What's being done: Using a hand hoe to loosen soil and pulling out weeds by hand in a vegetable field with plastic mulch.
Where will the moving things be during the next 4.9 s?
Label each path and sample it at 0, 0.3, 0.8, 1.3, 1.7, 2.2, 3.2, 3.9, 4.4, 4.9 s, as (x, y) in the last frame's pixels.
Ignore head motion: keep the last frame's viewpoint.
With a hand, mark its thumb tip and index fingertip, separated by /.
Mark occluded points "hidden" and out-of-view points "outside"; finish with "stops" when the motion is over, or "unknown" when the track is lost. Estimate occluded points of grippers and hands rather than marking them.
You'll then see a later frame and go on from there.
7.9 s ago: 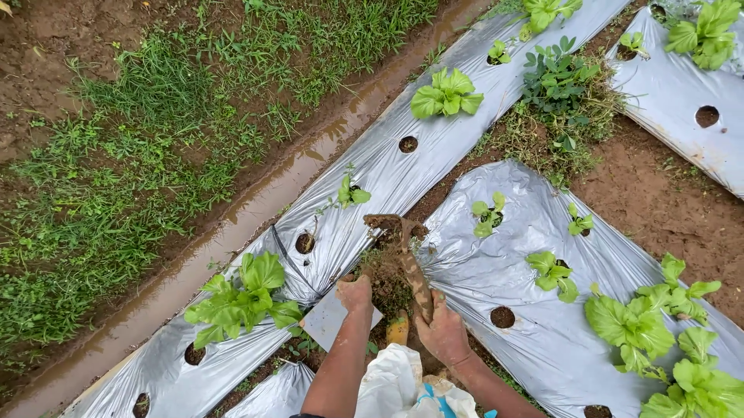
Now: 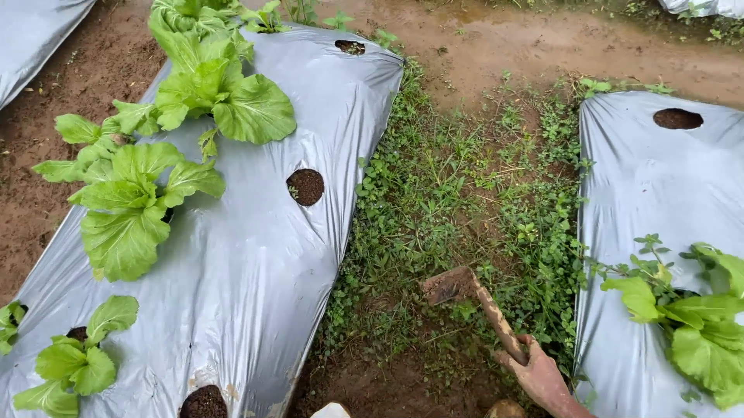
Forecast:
hand hoe with wooden handle: (486, 304) (541, 308) (528, 315) (463, 350) (442, 393) outside stops
small leafy weed sprig: hidden hidden hidden hidden hidden (532, 380) (491, 412) hidden hidden hidden
left hand: outside/(299, 407) (314, 389)/(318, 374) (397, 284)/(408, 261) (439, 320)/(436, 305) (460, 326)/(454, 312) (500, 356)/(499, 344) (502, 372)/(500, 360) (492, 375)/(490, 361) (493, 371)/(492, 356) (491, 378)/(489, 363)
right hand: (498, 349)/(512, 337) (539, 363)/(559, 361) (523, 358)/(544, 357) (464, 388)/(485, 379) outside (515, 417)/(500, 395) outside (522, 373)/(521, 361) outside (516, 389)/(513, 372)

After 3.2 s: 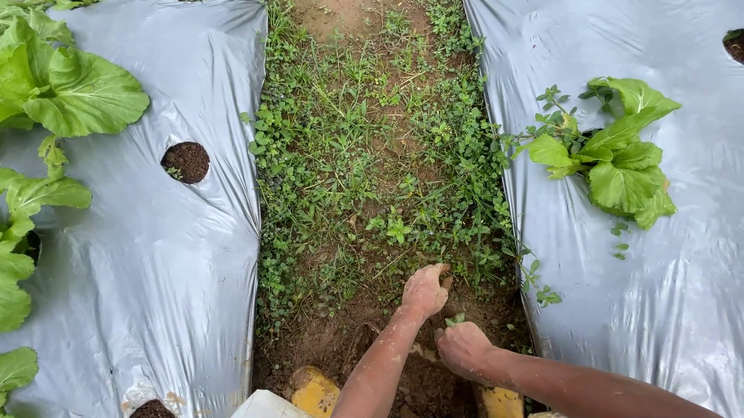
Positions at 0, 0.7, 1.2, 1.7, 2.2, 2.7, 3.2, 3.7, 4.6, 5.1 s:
left hand: (449, 279)/(447, 268) (442, 285)/(439, 274) (440, 281)/(439, 268) (441, 288)/(438, 275) (449, 291)/(447, 277) (442, 288)/(438, 275) (427, 282)/(423, 274) (423, 280)/(421, 272) (420, 286)/(421, 277) (419, 288)/(419, 278)
right hand: (453, 345)/(458, 346) (481, 275)/(479, 265) (467, 339)/(467, 333) (479, 291)/(473, 277) (478, 275)/(478, 260) (464, 306)/(467, 303) (458, 266)/(460, 260) (446, 314)/(448, 308) (451, 292)/(451, 280) (464, 269)/(472, 264)

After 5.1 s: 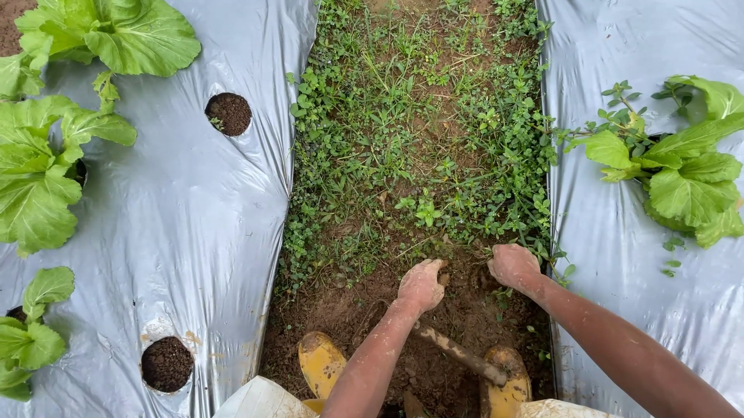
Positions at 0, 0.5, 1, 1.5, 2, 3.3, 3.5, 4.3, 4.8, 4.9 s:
left hand: (444, 275)/(444, 266) (443, 276)/(445, 265) (440, 273)/(440, 265) (440, 271)/(438, 264) (440, 271)/(439, 262) (428, 265)/(428, 256) (428, 264)/(428, 255) (419, 259)/(421, 250) (412, 257)/(413, 247) (412, 257)/(412, 247)
right hand: (490, 266)/(498, 262) (475, 282)/(478, 274) (476, 266)/(481, 265) (494, 254)/(488, 235) (488, 254)/(491, 254) (469, 267)/(459, 248) (469, 263)/(458, 250) (443, 301)/(444, 279) (452, 273)/(451, 271) (453, 264)/(454, 263)

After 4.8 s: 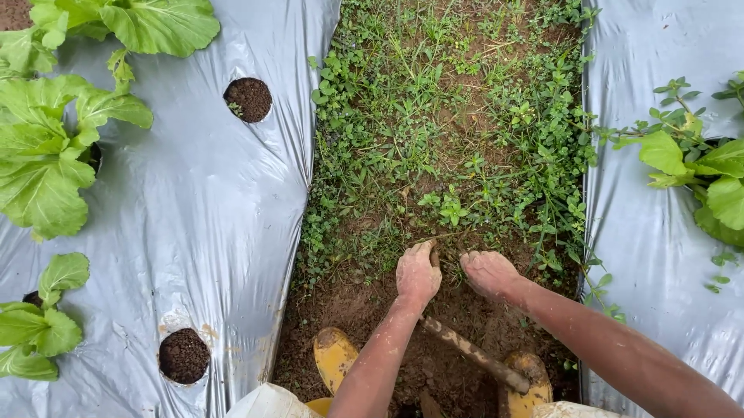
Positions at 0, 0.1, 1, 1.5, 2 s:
right hand: (472, 272)/(471, 269) (475, 262)/(475, 261) (476, 256)/(467, 237) (468, 243)/(458, 237) (492, 294)/(472, 282)

